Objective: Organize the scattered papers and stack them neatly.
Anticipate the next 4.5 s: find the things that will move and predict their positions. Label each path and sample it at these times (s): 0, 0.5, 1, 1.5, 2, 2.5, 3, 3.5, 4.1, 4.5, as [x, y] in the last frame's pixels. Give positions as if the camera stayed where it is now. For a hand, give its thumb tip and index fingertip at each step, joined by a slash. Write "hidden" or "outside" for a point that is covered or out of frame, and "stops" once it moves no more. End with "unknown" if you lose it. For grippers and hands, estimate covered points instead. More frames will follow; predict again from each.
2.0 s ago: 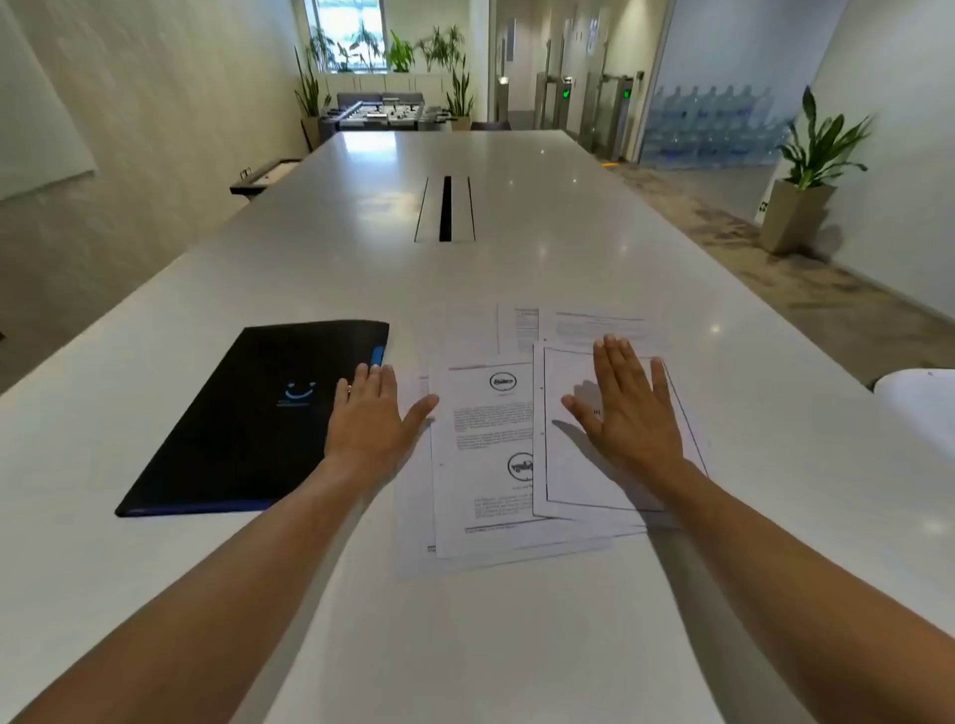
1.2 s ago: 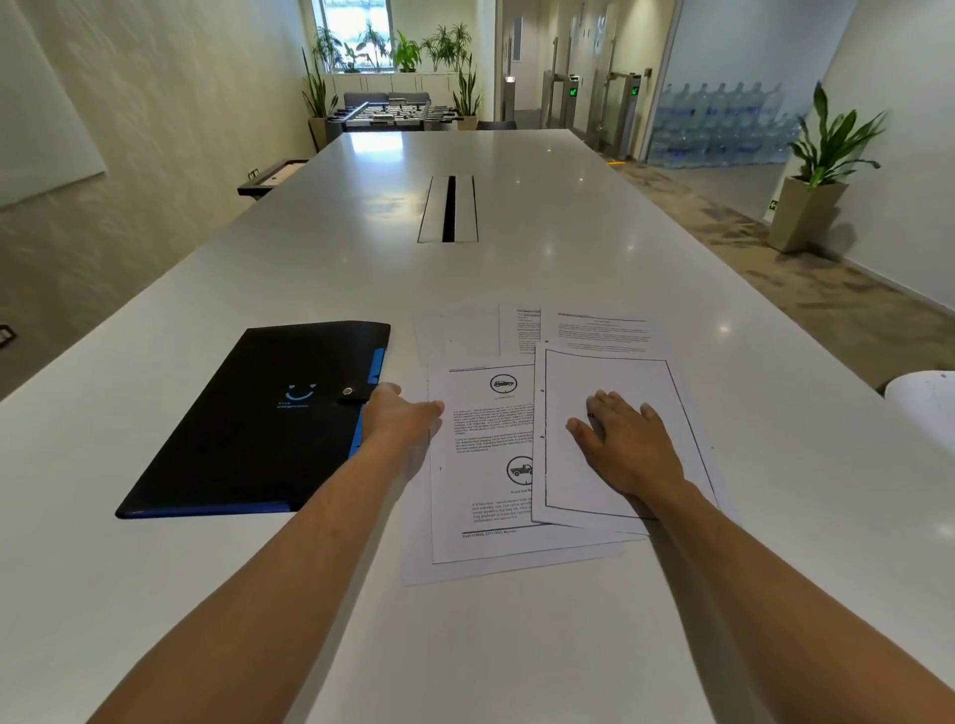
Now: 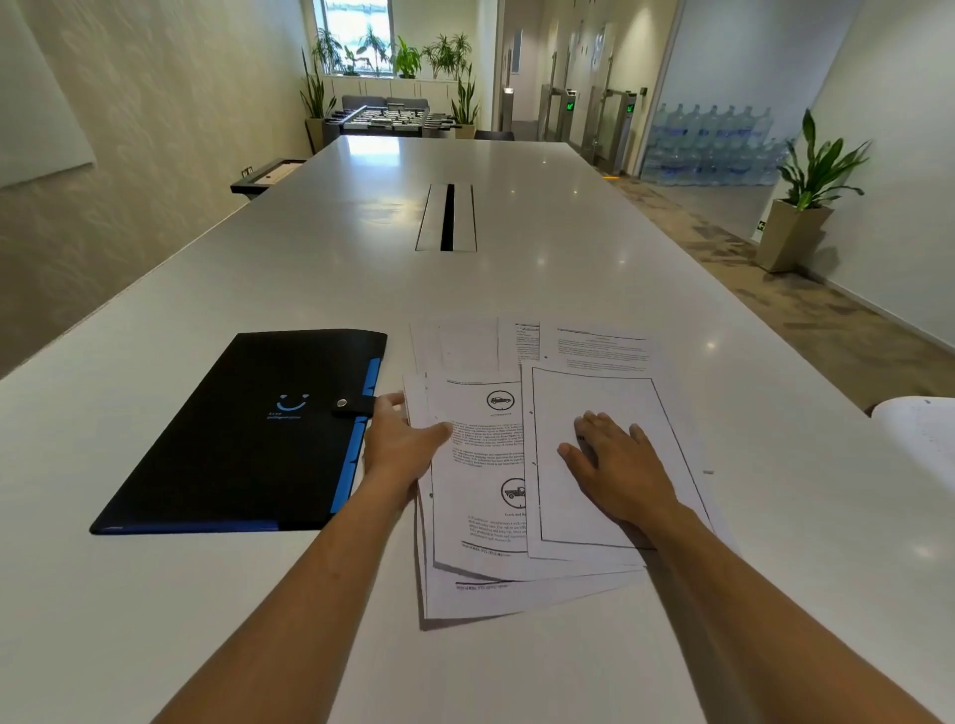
stack of white printed papers: [545, 470] [531, 471] [527, 473] [512, 435] [522, 322] [522, 358] [524, 372] [623, 396] [576, 392] [526, 396]
left hand: [452, 427]/[412, 398] [441, 415]/[429, 407] [472, 428]/[421, 399] [461, 420]/[427, 376] [451, 325]/[418, 270] [473, 345]/[434, 311] [466, 353]/[439, 333] [456, 384]/[411, 366] [462, 380]/[422, 362] [475, 371]/[441, 369]
right hand: [567, 444]/[578, 416] [490, 455]/[502, 418] [557, 442]/[592, 413] [565, 427]/[601, 405] [590, 357]/[598, 314] [580, 400]/[601, 349] [590, 383]/[594, 354] [688, 400]/[687, 397] [638, 397]/[650, 382] [588, 387]/[590, 383]

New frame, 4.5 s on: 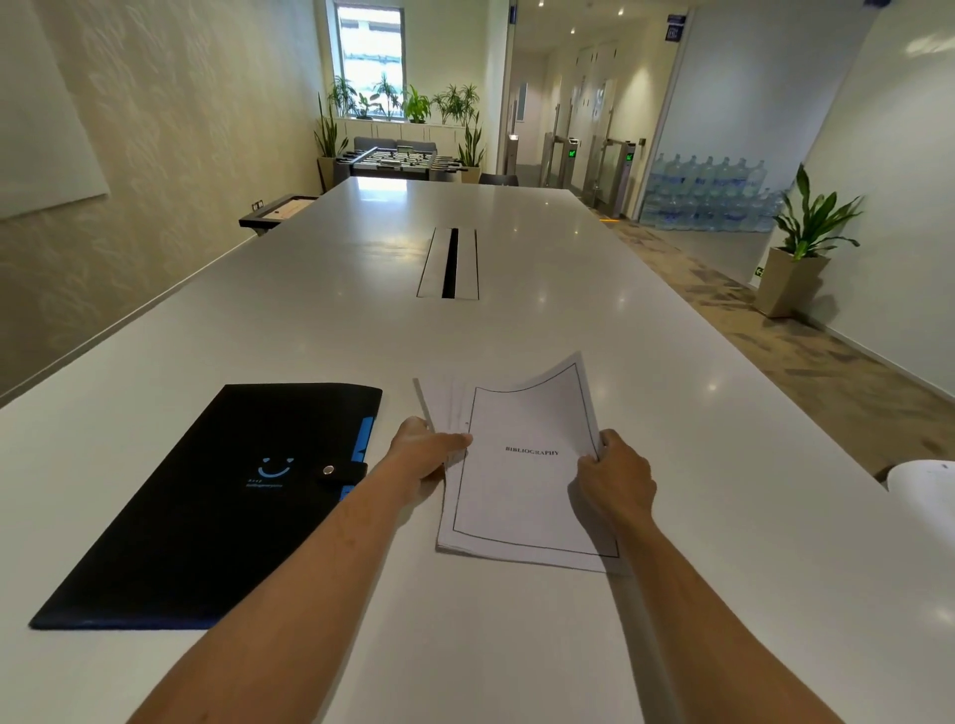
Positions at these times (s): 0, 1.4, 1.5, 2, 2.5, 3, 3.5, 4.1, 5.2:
stack of white printed papers: [527, 466] [520, 397] [522, 403] [520, 398] [527, 401] [528, 391] [506, 363] [536, 398] [526, 434]
left hand: [473, 439]/[436, 432] [472, 364]/[442, 317] [478, 368]/[447, 331] [459, 372]/[453, 349] [469, 404]/[458, 387] [470, 405]/[459, 394] [469, 400]/[447, 404] [385, 396]/[402, 393] [435, 388]/[392, 310]
right hand: [593, 458]/[595, 453] [586, 394]/[598, 354] [573, 408]/[592, 364] [573, 422]/[582, 375] [571, 452]/[590, 410] [567, 448]/[590, 416] [569, 448]/[588, 419] [610, 449]/[624, 418] [613, 421]/[693, 344]

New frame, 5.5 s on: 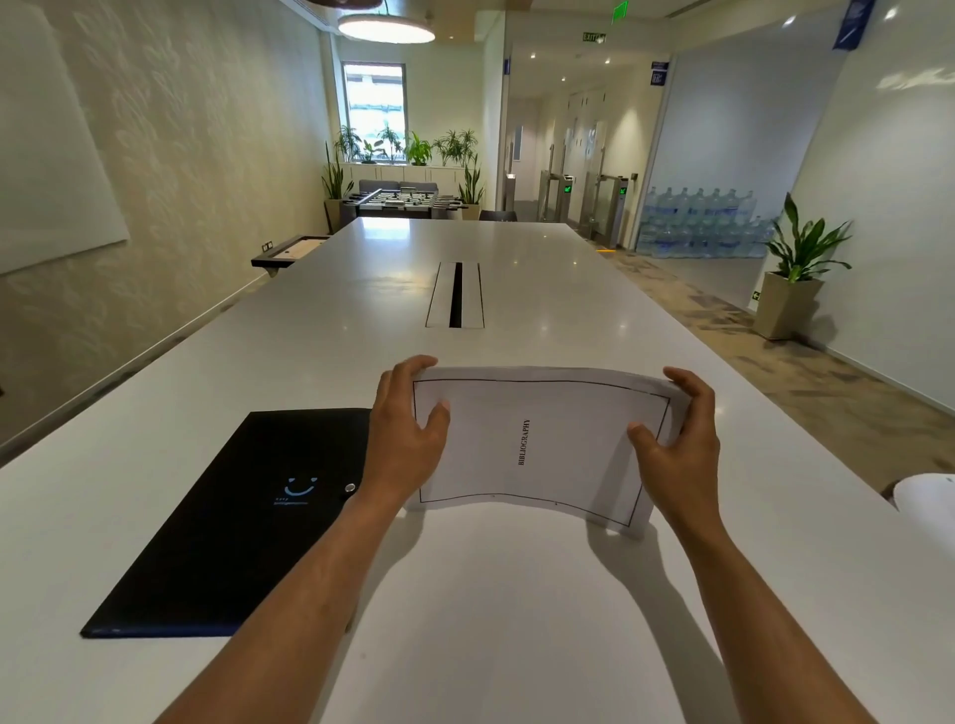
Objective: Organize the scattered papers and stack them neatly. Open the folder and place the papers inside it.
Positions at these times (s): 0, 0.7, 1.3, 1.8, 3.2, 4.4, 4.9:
stack of white printed papers: [534, 442] [532, 440] [554, 408] [513, 386] [536, 420] [507, 510] [508, 511]
left hand: [443, 399]/[434, 359] [435, 441]/[417, 411] [417, 408]/[428, 416] [460, 397]/[409, 387] [474, 447]/[461, 427] [450, 507]/[439, 489] [337, 484]/[333, 457]
right hand: [629, 426]/[665, 372] [625, 466]/[634, 436] [626, 472]/[633, 449] [545, 493]/[559, 465] [587, 476]/[596, 458] [582, 562]/[592, 535] [479, 500]/[490, 481]

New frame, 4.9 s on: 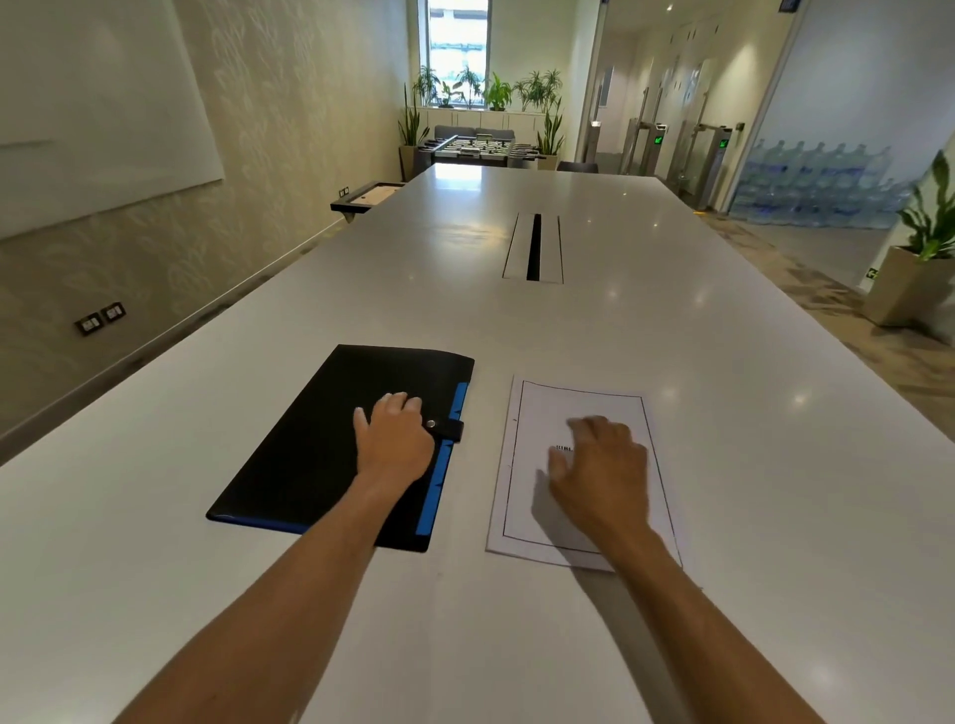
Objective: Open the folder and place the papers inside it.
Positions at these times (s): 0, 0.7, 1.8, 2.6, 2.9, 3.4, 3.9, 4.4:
black folder with blue smiley: [355, 440] [355, 440] [360, 442] [368, 429] [371, 426] [374, 434] [384, 439] [388, 441]
left hand: [419, 420]/[416, 394] [414, 434]/[412, 403] [455, 441]/[443, 397] [442, 433]/[404, 346] [423, 406]/[411, 354] [433, 404]/[431, 408] [514, 470]/[452, 451] [513, 477]/[456, 451]
right hand: [560, 452]/[571, 435] [421, 429]/[438, 430] [479, 425]/[481, 406] [488, 413]/[485, 396] [494, 409]/[490, 392] [482, 412]/[494, 393] [638, 439]/[670, 429] [641, 443]/[672, 467]

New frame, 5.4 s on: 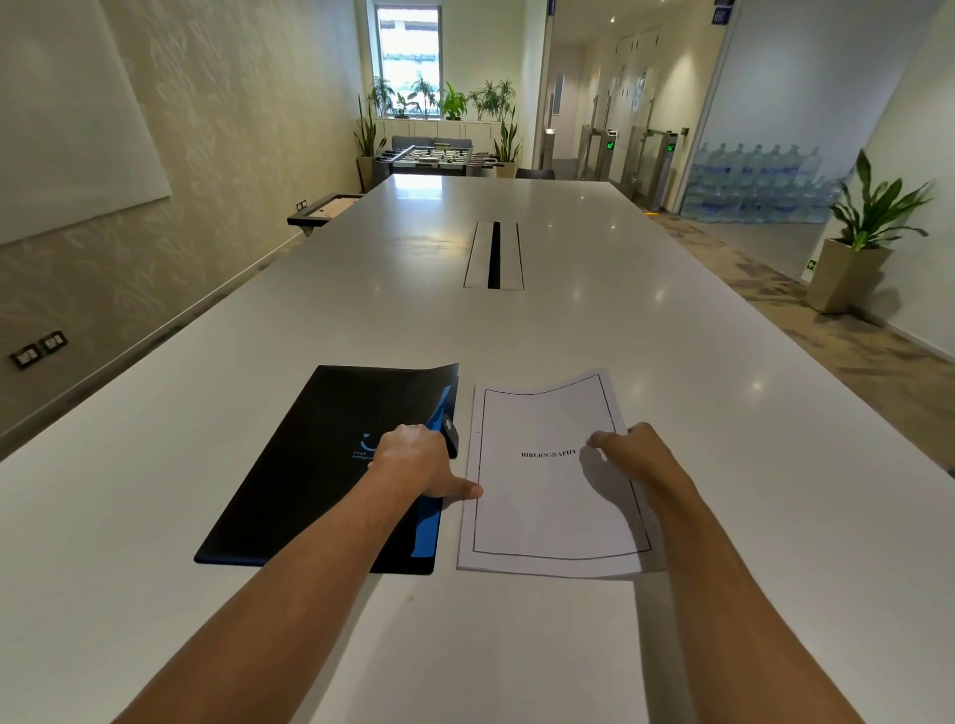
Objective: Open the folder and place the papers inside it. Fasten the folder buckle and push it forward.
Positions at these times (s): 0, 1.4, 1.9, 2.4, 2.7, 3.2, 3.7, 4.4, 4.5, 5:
stack of white printed papers: [552, 469] [522, 434] [528, 409] hidden hidden hidden hidden hidden hidden hidden
black folder with blue smiley: [346, 463] [377, 459] [446, 473] [464, 482] [467, 486] [469, 486] [465, 485] [467, 485] [467, 484] [484, 485]
left hand: [477, 489]/[422, 470] [447, 438]/[449, 431] [517, 447]/[515, 414] [545, 434]/[543, 409] [549, 463]/[550, 428] [557, 489]/[536, 479] [530, 471]/[535, 463] [529, 486]/[526, 449] [508, 481]/[492, 441] [436, 458]/[398, 435]
right hand: [590, 438]/[629, 435] [575, 425]/[573, 401] [520, 449]/[534, 419] [518, 468]/[521, 449] [560, 438]/[572, 429] [547, 462]/[546, 445] [537, 473]/[533, 459] [538, 484]/[551, 453] [543, 490]/[566, 469] [551, 490]/[571, 481]

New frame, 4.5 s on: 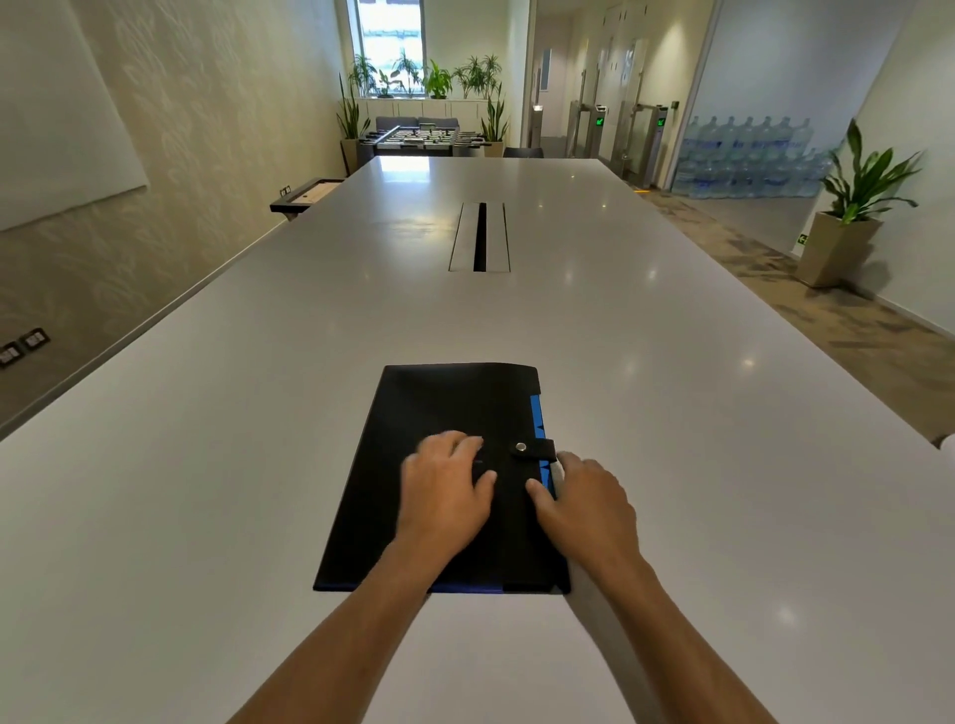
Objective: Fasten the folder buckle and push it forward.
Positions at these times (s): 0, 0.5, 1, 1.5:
black folder with blue smiley: [452, 472] [469, 472] [475, 425] [440, 336]
left hand: [493, 467]/[477, 427] [419, 446]/[380, 424] [399, 418]/[383, 404] [379, 343]/[368, 332]
right hand: [529, 475]/[552, 453] [536, 475]/[558, 465] [539, 440]/[560, 411] [485, 352]/[507, 333]

